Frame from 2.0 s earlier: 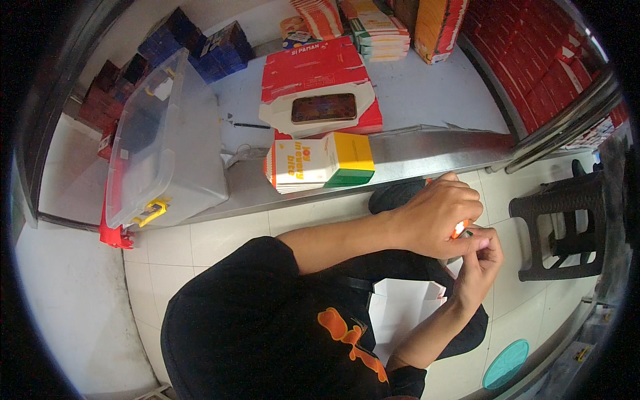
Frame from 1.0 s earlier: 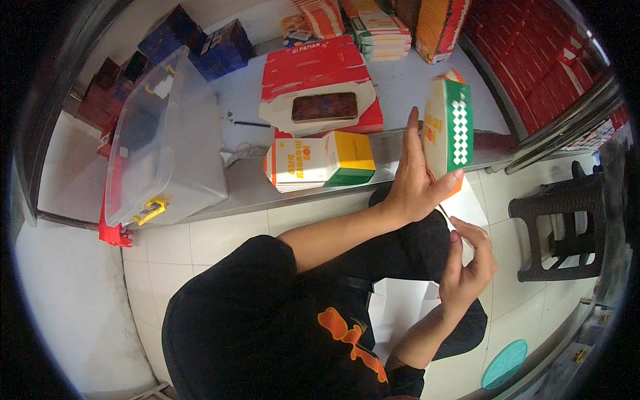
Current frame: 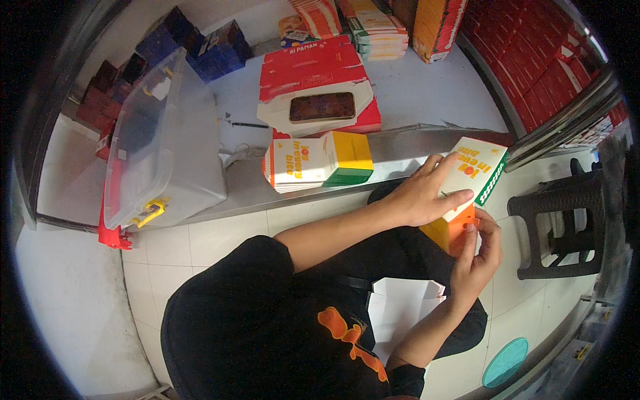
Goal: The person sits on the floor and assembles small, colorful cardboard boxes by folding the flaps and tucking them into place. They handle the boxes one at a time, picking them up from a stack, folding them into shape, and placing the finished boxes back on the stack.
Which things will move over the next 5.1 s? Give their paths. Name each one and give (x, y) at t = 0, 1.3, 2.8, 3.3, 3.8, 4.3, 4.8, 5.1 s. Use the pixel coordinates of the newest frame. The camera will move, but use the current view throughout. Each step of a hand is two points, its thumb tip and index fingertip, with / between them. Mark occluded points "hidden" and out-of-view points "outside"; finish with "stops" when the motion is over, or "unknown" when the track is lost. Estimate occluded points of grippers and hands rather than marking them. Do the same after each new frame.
colorful printed cardboard food box: (464, 192) (471, 197) (486, 185) (480, 174) (472, 198) (465, 212) (446, 241) (456, 229)
left hand: (466, 198)/(454, 154) (463, 211)/(448, 153) (470, 224)/(457, 153) (461, 208)/(476, 189) (462, 201)/(459, 196) (458, 205)/(457, 202) (462, 212)/(462, 211) (464, 202)/(462, 201)
right hand: (474, 226)/(475, 217) (467, 225)/(470, 219) (480, 223)/(476, 213) (466, 220)/(469, 210) (470, 213)/(482, 203) (459, 217)/(484, 199) (464, 230)/(467, 227) (473, 219)/(483, 215)

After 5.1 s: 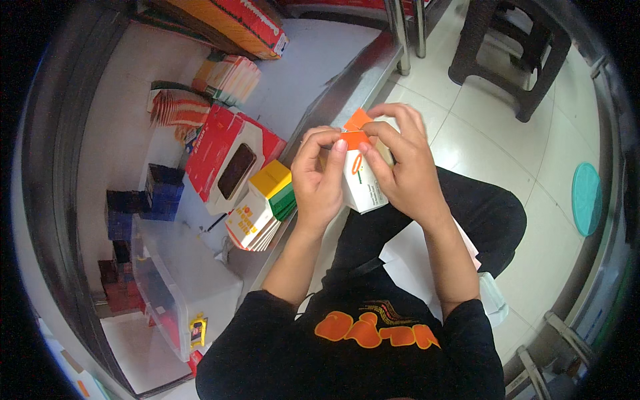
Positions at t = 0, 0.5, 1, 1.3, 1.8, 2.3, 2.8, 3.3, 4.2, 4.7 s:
colorful printed cardboard food box: (362, 168) (371, 184) (367, 187) (367, 171) (329, 114) (308, 120) (351, 129) (363, 140) (358, 127) (359, 124)
left hand: (344, 142)/(346, 141) (351, 159)/(348, 153) (354, 160)/(350, 157) (347, 149)/(331, 131) (368, 151)/(301, 115) (339, 140)/(276, 126) (366, 150)/(331, 113) (365, 146)/(339, 118) (377, 161)/(328, 115) (343, 135)/(327, 109)
right hand: (365, 146)/(373, 131) (368, 159)/(371, 154) (367, 162)/(370, 157) (380, 144)/(377, 134) (376, 144)/(368, 129) (366, 159)/(357, 145) (370, 151)/(371, 145) (376, 154)/(375, 149) (377, 149)/(385, 117) (410, 130)/(405, 129)

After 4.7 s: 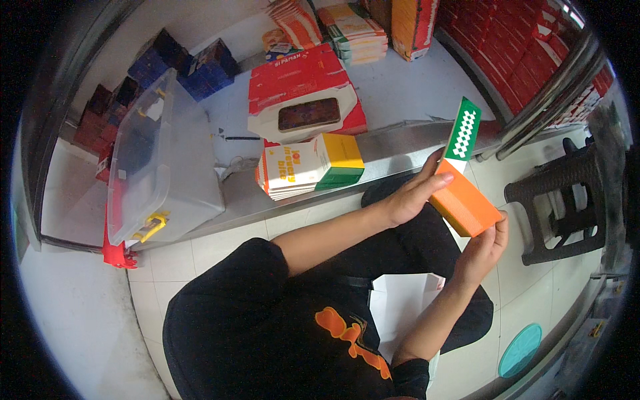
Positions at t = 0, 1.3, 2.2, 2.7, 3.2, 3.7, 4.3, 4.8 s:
colorful printed cardboard food box: (460, 182) (440, 194) (439, 207) (487, 169) (489, 186) (428, 180) (307, 161) (304, 165)
left hand: (451, 181)/(441, 146) (459, 199)/(463, 189) (463, 206)/(467, 200) (423, 138)/(434, 139) (465, 205)/(472, 162) (412, 169)/(404, 158) (283, 169)/(272, 149) (286, 168)/(270, 152)
right hand: (487, 217)/(483, 212) (471, 203)/(472, 196) (470, 207)/(475, 199) (485, 212)/(468, 179) (482, 210)/(499, 200) (404, 191)/(435, 171) (319, 158)/(344, 126) (309, 163)/(338, 135)

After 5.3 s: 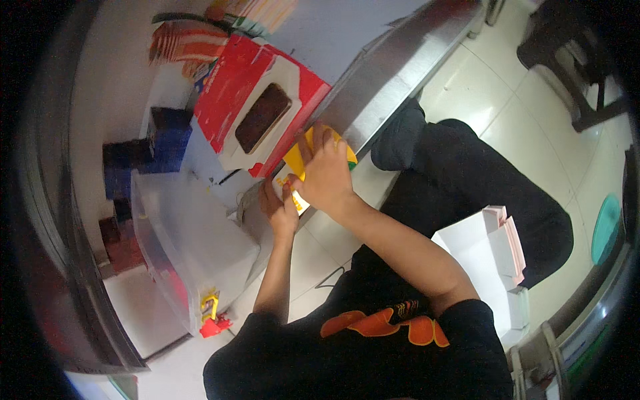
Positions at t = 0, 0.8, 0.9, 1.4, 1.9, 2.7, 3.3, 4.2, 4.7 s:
colorful printed cardboard food box: (308, 168) (332, 185) (332, 185) (332, 185) hidden hidden hidden hidden hidden
colorful printed cardboard food box: (482, 268) (494, 282) (499, 284) hidden (607, 295) hidden hidden (565, 173) (619, 153)
left hand: (288, 184)/(271, 177) (246, 188)/(211, 182) (294, 199)/(259, 179) (540, 321)/(549, 273) unknown
right hand: (294, 178)/(307, 136) (433, 283)/(450, 259) (433, 277)/(443, 260) (522, 345)/(545, 344) (586, 280)/(614, 274) (600, 162)/(618, 150) (571, 171)/(591, 154) (581, 168)/(582, 152) (534, 153)/(596, 123)

